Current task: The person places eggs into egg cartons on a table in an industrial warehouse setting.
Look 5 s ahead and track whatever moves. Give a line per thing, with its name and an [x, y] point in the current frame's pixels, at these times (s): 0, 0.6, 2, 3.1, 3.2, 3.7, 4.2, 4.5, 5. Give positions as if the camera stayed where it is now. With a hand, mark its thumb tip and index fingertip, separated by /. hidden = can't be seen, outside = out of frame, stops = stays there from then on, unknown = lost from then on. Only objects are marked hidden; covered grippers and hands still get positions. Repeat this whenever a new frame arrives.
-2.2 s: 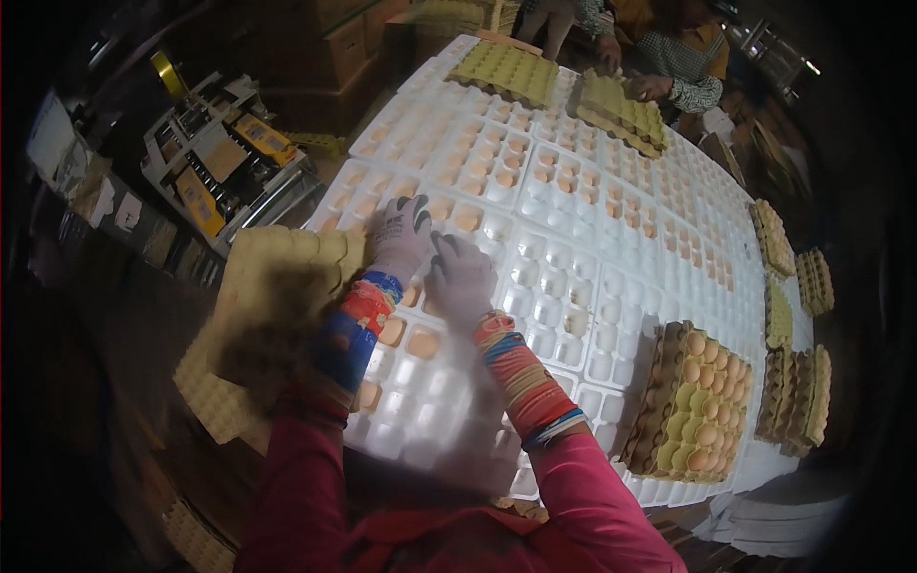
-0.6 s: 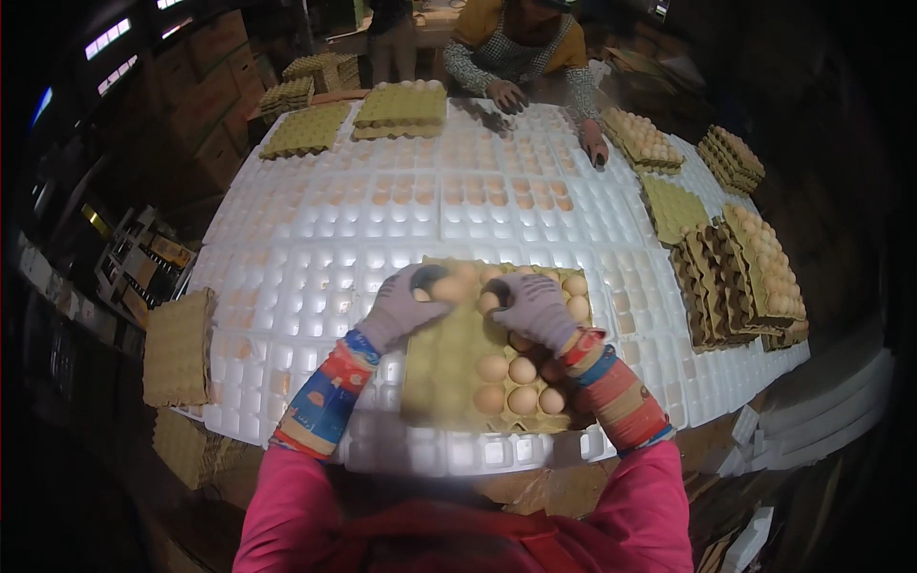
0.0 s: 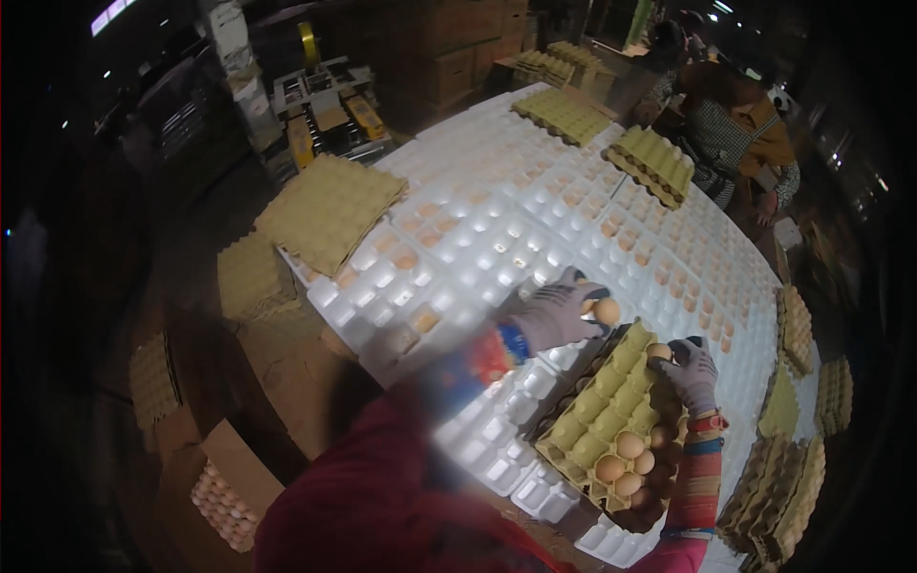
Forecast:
handful of brown eggs: [600, 309] [369, 290] hidden hidden hidden hidden hidden hidden hidden
handful of brown eggs: [661, 354] [413, 288] hidden hidden hidden hidden hidden hidden hidden
handful of brown eggs: hidden hidden hidden hidden hidden [653, 457] [657, 432] [679, 422] [507, 375]
handful of brown eggs: hidden hidden hidden [636, 443] [647, 461] [651, 450] [677, 484] [693, 505] [663, 494]
left hand: [596, 336]/[594, 294] [375, 302]/[375, 276] [417, 271]/[415, 267] [435, 332]/[441, 290] [512, 416]/[549, 383] [615, 449]/[630, 411] [638, 414]/[649, 389] [652, 426]/[664, 408] [516, 391]/[513, 343]
right hand: [662, 360]/[674, 349] [415, 296]/[422, 274] [427, 280]/[434, 266] [528, 411]/[557, 376] [620, 465]/[647, 436] [636, 446]/[649, 428] [608, 477]/[622, 456] [678, 504]/[686, 477] [649, 505]/[672, 483]

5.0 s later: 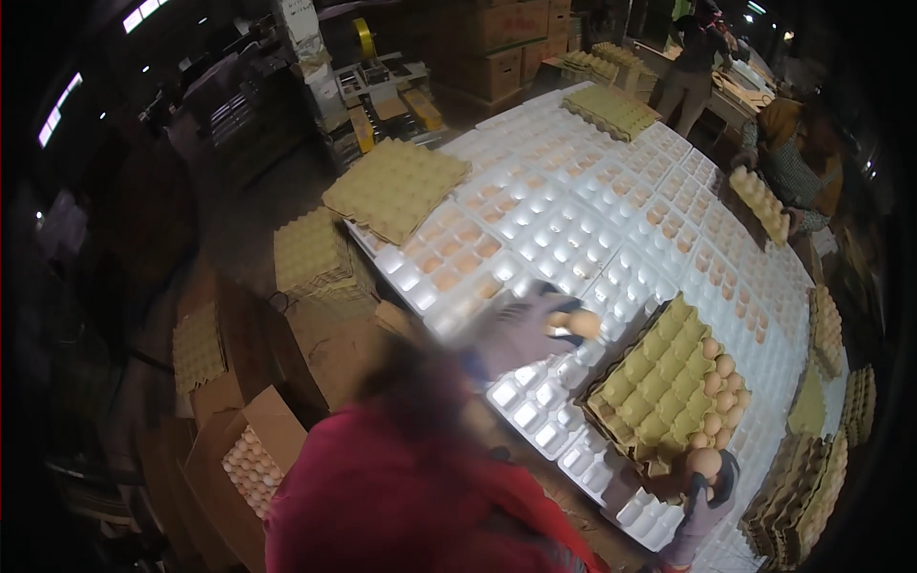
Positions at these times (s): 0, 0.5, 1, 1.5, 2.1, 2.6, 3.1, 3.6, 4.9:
handful of brown eggs: [576, 324] [401, 260] [416, 268] [444, 278] hidden hidden hidden hidden hidden
handful of brown eggs: [704, 464] [439, 290] hidden hidden hidden hidden hidden hidden hidden
handful of brown eggs: hidden hidden hidden [716, 346] [713, 358] [703, 390] [688, 348] [514, 272] hidden
handful of brown eggs: hidden hidden hidden [722, 440] [723, 438] [707, 451] [742, 436] hidden hidden
left hand: [577, 351]/[576, 308] [418, 279]/[416, 253] [423, 295]/[429, 280] [531, 339]/[550, 317] [719, 377]/[724, 356] [713, 408]/[732, 383] [682, 368]/[683, 331] [511, 263]/[513, 240] [696, 352]/[711, 329]
right hand: [688, 478]/[711, 458] [443, 310]/[455, 285] [478, 294]/[483, 271] [717, 433]/[727, 437] [714, 449]/[718, 434] [697, 467]/[711, 443] [742, 446]/[742, 423] [538, 288]/[548, 276] [772, 405]/[764, 392]

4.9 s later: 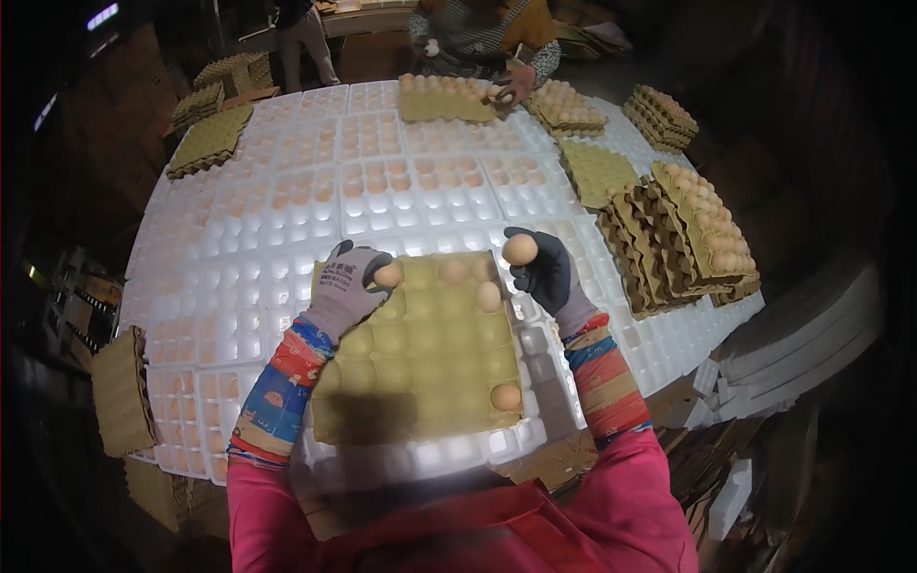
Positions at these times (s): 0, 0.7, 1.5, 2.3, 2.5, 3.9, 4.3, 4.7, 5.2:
yellow-green pulp egg tray: [415, 347] [415, 347] [415, 347] [415, 347] [415, 347] [101, 386] [124, 396] [146, 409] [134, 426]
handful of brown eggs: [385, 274] [418, 283] [192, 354] [151, 307] [154, 308] hidden hidden hidden hidden
handful of brown eggs: [519, 249] [484, 269] [266, 310] [220, 229] [237, 209] hidden hidden hidden hidden
left hand: [383, 290]/[379, 256] [434, 264]/[439, 242] [203, 355]/[185, 347] [160, 280]/[156, 272] [164, 291]/[161, 278] [112, 455]/[111, 455] [96, 444]/[94, 437] [115, 433]/[108, 425] [132, 486]/[141, 477]
right hand: [523, 240]/[502, 237] [493, 283]/[487, 255] [261, 326]/[268, 292] [210, 212]/[212, 210] [232, 192]/[233, 184] [440, 329]/[432, 305] [424, 336]/[420, 309] [385, 344]/[380, 314] [465, 365]/[465, 333]

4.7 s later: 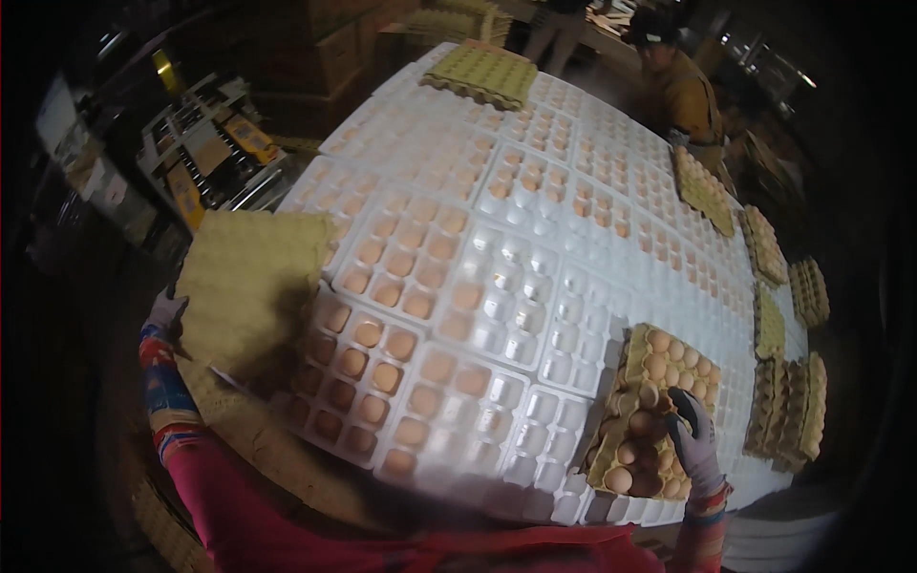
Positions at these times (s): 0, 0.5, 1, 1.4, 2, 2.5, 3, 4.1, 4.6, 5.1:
yellow-green pulp egg tray: [255, 286] [242, 310] [286, 327] stops
handful of brown eggs: hidden hidden hidden [598, 465] [627, 420] [461, 405] [487, 323] hidden hidden hidden
handful of brown eggs: hidden [704, 456] hidden hidden hidden [581, 478] [517, 354] hidden hidden hidden
handful of brown eggs: hidden hidden hidden hidden hidden hidden hidden [624, 357] [637, 323] [549, 278]
handful of brown eggs: hidden hidden hidden hidden hidden hidden hidden [676, 457] [683, 435] [680, 401]
left hand: [196, 290]/[191, 274] [196, 377]/[214, 370] [546, 491]/[560, 455] [611, 469]/[606, 451] [612, 441]/[639, 404] [465, 419]/[451, 390] [502, 331]/[491, 302] [650, 342]/[644, 341] [646, 344]/[661, 314] [564, 299]/[551, 268]
right hand: [677, 426]/[682, 399] [704, 463]/[712, 439] [637, 496]/[644, 483] [673, 480]/[675, 462] [649, 487]/[650, 474] [582, 493]/[599, 455] [534, 347]/[540, 324] [681, 464]/[681, 447] [682, 447]/[687, 421] [667, 413]/[684, 388]

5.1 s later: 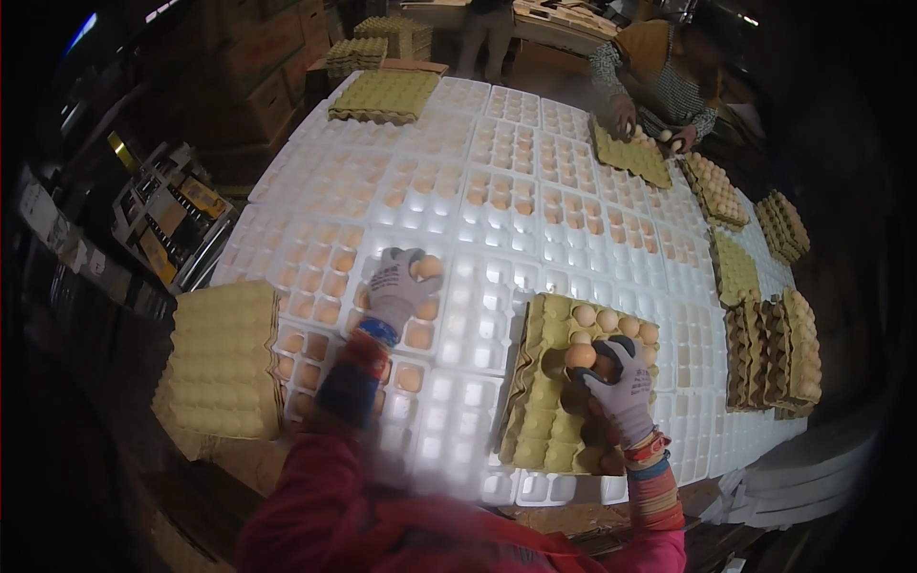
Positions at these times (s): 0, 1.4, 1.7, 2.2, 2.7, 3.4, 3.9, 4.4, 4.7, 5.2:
handful of brown eggs: hidden [580, 339] [577, 313] [579, 295] [601, 289] [399, 205] [401, 181] hidden hidden hidden
handful of brown eggs: hidden [610, 330] [663, 398] [656, 383] [636, 346] [446, 203] [480, 187] hidden hidden hidden
left hand: [443, 284]/[427, 259] [562, 342]/[575, 317] [572, 313]/[577, 298] [581, 301]/[584, 280] [593, 302]/[588, 273] [403, 213]/[399, 202] [416, 182]/[411, 172] [424, 193]/[421, 172] [545, 304]/[557, 278] [619, 368]/[621, 355]
right hand: [572, 373]/[586, 344] [602, 349]/[607, 332] [660, 381]/[651, 373] [647, 395]/[642, 363] [629, 364]/[635, 337] [442, 211]/[444, 197] [482, 192]/[485, 181] [671, 373]/[678, 356] [646, 391]/[657, 387] [664, 353]/[662, 343]

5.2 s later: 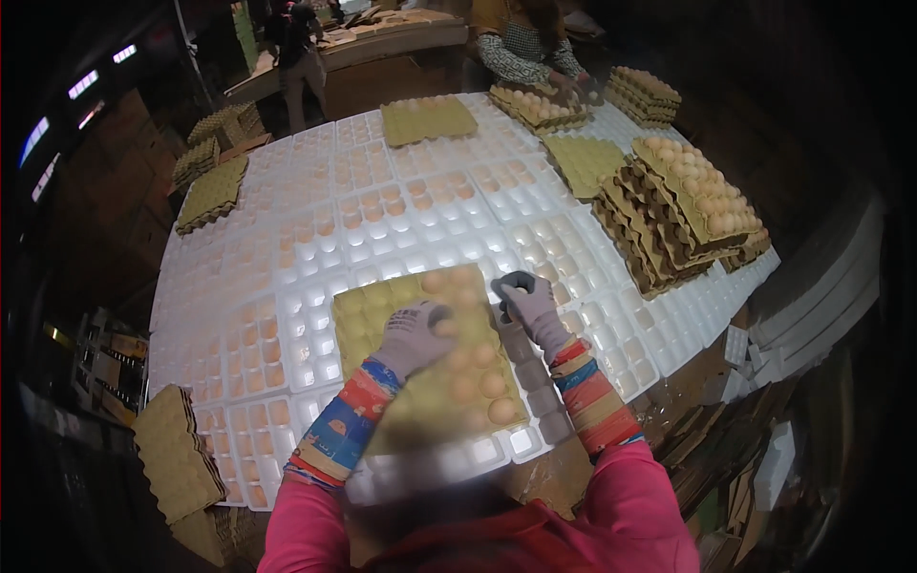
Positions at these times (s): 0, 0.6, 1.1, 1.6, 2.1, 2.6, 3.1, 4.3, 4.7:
handful of brown eggs: [446, 325] [442, 302] [441, 274] [352, 269] [287, 266] hidden hidden hidden hidden
handful of brown eggs: hidden [466, 277] [457, 229] [370, 243] [309, 256] hidden hidden hidden hidden
handful of brown eggs: hidden hidden [481, 404] [481, 404] [481, 404] [481, 404] [446, 363] [466, 399] [301, 360]
handful of brown eggs: hidden [490, 369] [490, 369] [490, 369] [490, 369] [490, 369] [528, 340] [448, 335] [313, 307]
left hand: [445, 326]/[445, 313] [436, 301]/[433, 278] [440, 282]/[427, 262] [325, 290]/[314, 272] [294, 264]/[287, 251] [354, 322]/[351, 285] [440, 349]/[438, 322] [472, 428]/[465, 400] [317, 364]/[292, 347]
right hand: [497, 288]/[496, 278] [480, 286]/[476, 264] [455, 236]/[459, 230] [342, 255]/[343, 241] [309, 246]/[302, 236] [497, 284]/[481, 270] [524, 339]/[508, 333] [451, 347]/[444, 318] [326, 318]/[319, 296]

